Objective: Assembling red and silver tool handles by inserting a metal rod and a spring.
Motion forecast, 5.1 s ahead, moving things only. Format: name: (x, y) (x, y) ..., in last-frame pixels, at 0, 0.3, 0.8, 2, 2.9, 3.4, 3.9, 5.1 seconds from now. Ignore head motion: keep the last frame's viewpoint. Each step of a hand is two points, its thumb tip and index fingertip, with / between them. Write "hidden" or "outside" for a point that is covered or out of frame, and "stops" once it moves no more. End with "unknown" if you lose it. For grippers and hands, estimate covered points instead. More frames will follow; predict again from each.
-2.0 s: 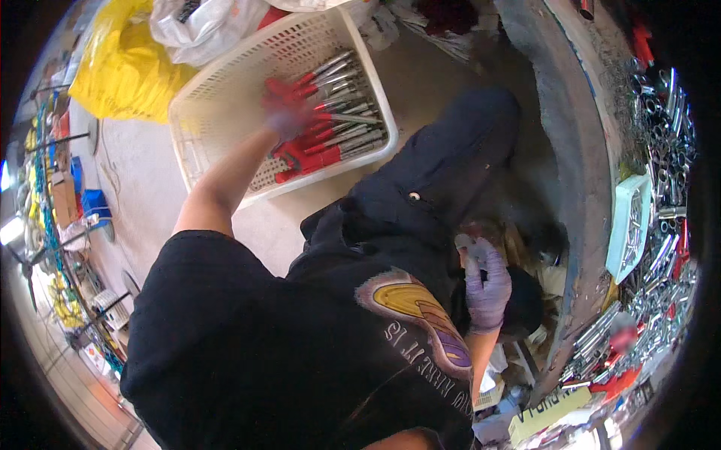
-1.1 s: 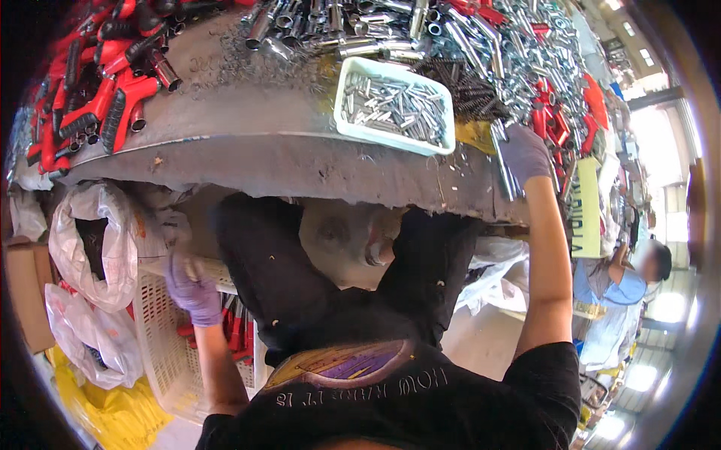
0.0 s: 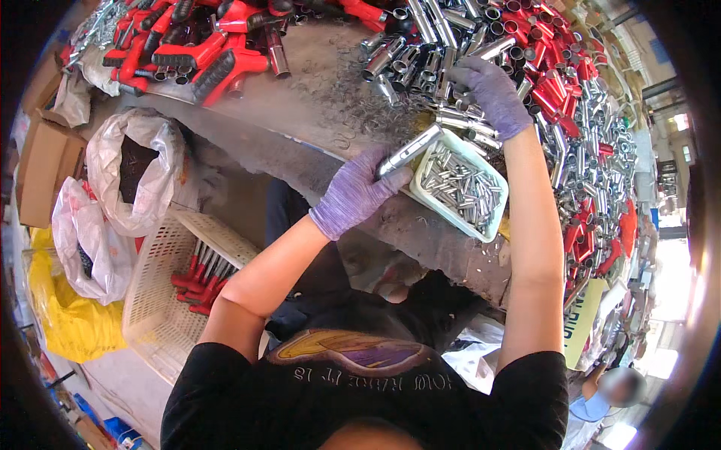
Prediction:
silver metal rod: (408, 152) (401, 145) (412, 157) (450, 270) (424, 295) (387, 289) (387, 281) hidden
slotted chrome tube: hidden hidden hidden (504, 220) (442, 253) (407, 238) (408, 233) (438, 261)
left hand: (408, 176)/(395, 154) (406, 170)/(394, 157) (403, 174)/(395, 152) (427, 275)/(424, 261) (432, 284)/(443, 267) (396, 259)/(406, 257) (399, 259)/(411, 249) (431, 283)/(433, 265)
right hand: (452, 76)/(456, 72) (486, 73)/(486, 64) (433, 76)/(455, 71) (536, 201)/(523, 177) (457, 217)/(455, 218) (453, 171)/(446, 159) (423, 243)/(428, 234) (553, 108)/(545, 114)

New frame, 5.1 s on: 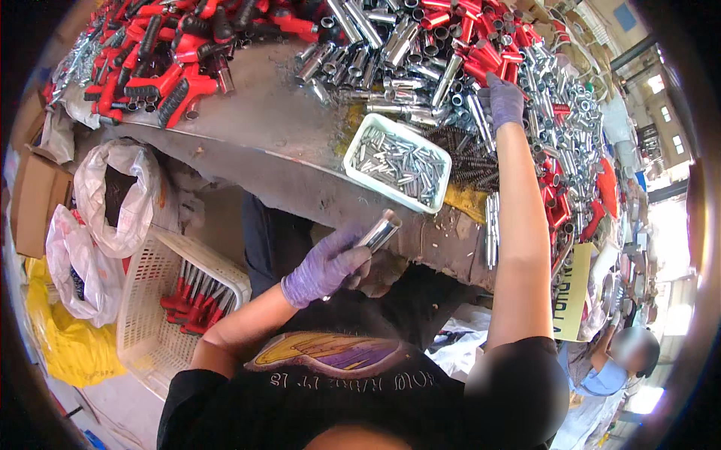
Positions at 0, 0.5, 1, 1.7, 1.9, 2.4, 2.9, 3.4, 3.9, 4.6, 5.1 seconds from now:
slotted chrome tube: (377, 234) (358, 219) (395, 245) (338, 168) (341, 167) (345, 166) (348, 162) (336, 163) (342, 164) (330, 169) (355, 190)
red metal sleeve: hidden (488, 111) (424, 222) (368, 145) (375, 147) (374, 143) (376, 135) (363, 134) (370, 136) (352, 147) (394, 189)
dark coil spring: hidden hidden hidden hidden (439, 109) (395, 98) (344, 90) (389, 100) (397, 91) (369, 119) (434, 187)
red and black pistol grip handle: hidden hidden hidden hidden hidden (278, 28) (278, 28) (278, 28) (310, 14) (444, 182) (493, 158)
left hand: (369, 254)/(377, 240) (352, 231)/(361, 225) (406, 269)/(402, 236) (360, 183)/(351, 153) (356, 183)/(344, 158) (361, 180)/(356, 159) (360, 179)/(356, 155) (350, 174)/(346, 155) (357, 179)/(352, 151) (350, 180)/(345, 156) (367, 209)/(360, 179)
right hand: (487, 74)/(482, 83) (504, 120)/(503, 112) (434, 223)/(439, 189) (476, 123)/(475, 112) (442, 113)/(434, 89) (364, 117)/(370, 106) (360, 106)/(360, 95) (316, 30)/(320, 30) (314, 23)/(325, 10) (434, 156)/(440, 128) (482, 183)/(489, 141)

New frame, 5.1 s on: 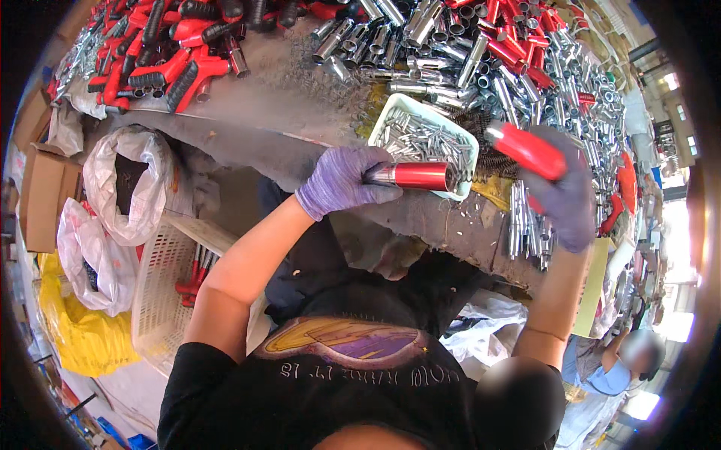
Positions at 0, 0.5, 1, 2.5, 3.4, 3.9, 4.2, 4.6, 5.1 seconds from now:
silver metal rod: hidden hidden hidden hidden (318, 116) (432, 208) (446, 209) (433, 216) (418, 220)
slotted chrome tube: (382, 174) (389, 179) (397, 188) (393, 213) (349, 154) hidden hidden hidden hidden
red metal sleeve: (424, 175) (428, 186) (428, 192) (423, 221) (386, 202) hidden hidden hidden hidden
red and black pistol grip handle: (532, 153) (491, 201) (489, 198) (478, 237) (440, 264) (369, 258) hidden hidden hidden
small silver nozzle tip: hidden hidden hidden hidden hidden hidden (482, 207) (472, 210) (465, 208)
left hand: (395, 195)/(387, 163) (399, 204)/(395, 172) (402, 205)/(401, 178) (388, 232)/(394, 210) (337, 144)/(313, 104) (434, 233)/(428, 200) (443, 226)/(446, 200) (432, 238)/(434, 205) (428, 238)/(422, 217)
right hand: (517, 177)/(526, 133) (490, 222)/(488, 179) (480, 218)/(486, 179) (479, 238)/(499, 210) (456, 275)/(457, 228) (553, 164)/(553, 155) (500, 209)/(495, 192) (483, 222)/(482, 201) (469, 214)/(472, 199)

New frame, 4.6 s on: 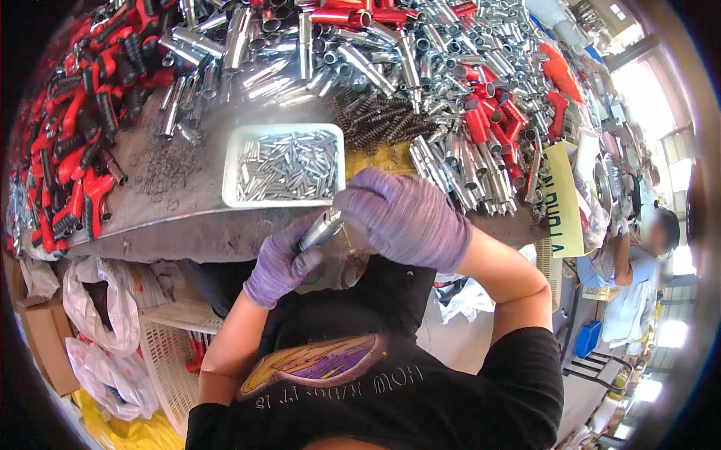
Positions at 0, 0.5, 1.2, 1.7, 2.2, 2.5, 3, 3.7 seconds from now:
silver metal rod: (320, 229) (305, 242) (291, 249) (298, 236) (305, 233) (300, 241) (303, 232) (305, 235)
small silver nozzle tip: (337, 215) (324, 218) (291, 243) (305, 221) hidden hidden hidden hidden
silver end cap: hidden hidden (521, 82) (388, 151) (317, 227) (313, 247) (318, 225) (322, 243)
left hand: (325, 253)/(320, 216) (317, 257)/(314, 233) (310, 263)/(304, 254) (311, 253)/(307, 238) (317, 250)/(317, 231) (316, 252)/(314, 234) stops
right hand: (358, 220)/(343, 200) (333, 221)/(331, 203) (529, 90)/(525, 83) (404, 162)/(392, 131) (344, 240)/(333, 211) (342, 258)/(317, 234) (337, 239)/(326, 211) (337, 242)/(320, 220)

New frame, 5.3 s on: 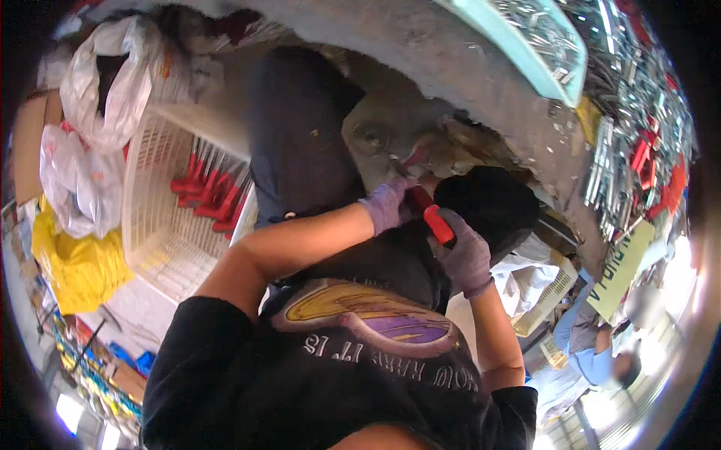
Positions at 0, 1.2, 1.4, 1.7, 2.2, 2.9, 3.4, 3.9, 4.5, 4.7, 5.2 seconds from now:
silver metal rod: hidden hidden hidden hidden hidden (374, 123) (173, 230) (92, 184) hidden hidden hidden
slotted chrome tube: hidden hidden hidden hidden hidden (390, 148) (216, 241) (163, 213) hidden hidden hidden
red metal sleeve: hidden hidden hidden hidden hidden (410, 175) (281, 255) (237, 246) hidden hidden hidden
red and black pistol grip handle: (438, 225) hidden hidden hidden hidden (423, 229) (367, 302) (325, 288) (199, 226) (218, 234) hidden
silver end cap: hidden hidden hidden hidden hidden (355, 93) (240, 93) (40, 162) hidden hidden hidden
left hand: (418, 178)/(422, 181) (436, 240)/(457, 210) (418, 205)/(432, 196) (408, 192)/(413, 185) (399, 180)/(404, 174) (352, 63)/(368, 74) (45, 192)/(69, 193) (64, 172)/(87, 132) (186, 195)/(188, 191) (215, 220)/(208, 214) (265, 209)/(266, 204)
right hand: (430, 244)/(444, 211) (409, 185)/(420, 166) (397, 157)/(410, 139) (387, 150)/(398, 132) (360, 166)/(362, 147) (450, 216)/(427, 214) (371, 239)/(329, 250) (306, 292)/(316, 239) (362, 241)/(362, 218) (348, 238)/(343, 218) (349, 230)/(352, 209)

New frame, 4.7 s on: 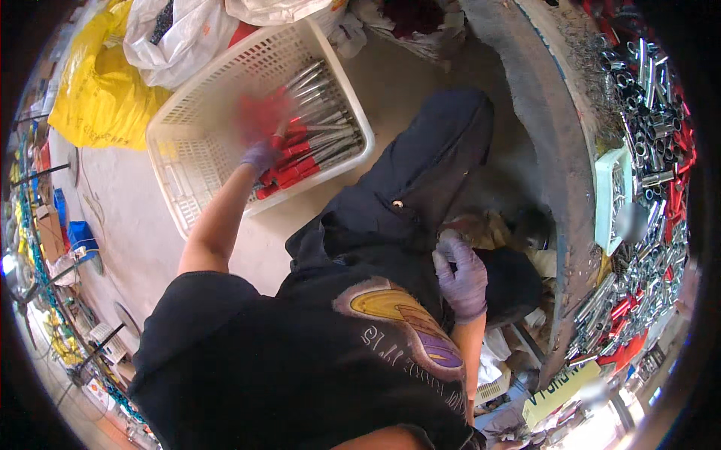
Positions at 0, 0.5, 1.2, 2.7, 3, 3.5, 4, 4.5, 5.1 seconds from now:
silver metal rod: hidden hidden (605, 291) (628, 123) (628, 129) (622, 132) (625, 137) (622, 133) (602, 277)
slotted chrome tube: hidden hidden hidden hidden hidden hidden (664, 222) (658, 242) (633, 282)
left hand: (277, 153)/(273, 143) (314, 177)/(316, 174) (499, 107)/(503, 105) (610, 132)/(607, 114) (615, 141)/(608, 122) (608, 143)/(604, 127) (607, 145)/(603, 132) (602, 136)/(602, 126) (597, 270)/(587, 266)
right hand: (438, 255)/(446, 238) (446, 250)/(456, 236) (590, 295)/(597, 303) (651, 125)/(646, 128) (661, 139)/(666, 142) (677, 144)/(671, 136) (661, 220)/(662, 230) (658, 248)/(659, 250) (656, 289)/(656, 272)

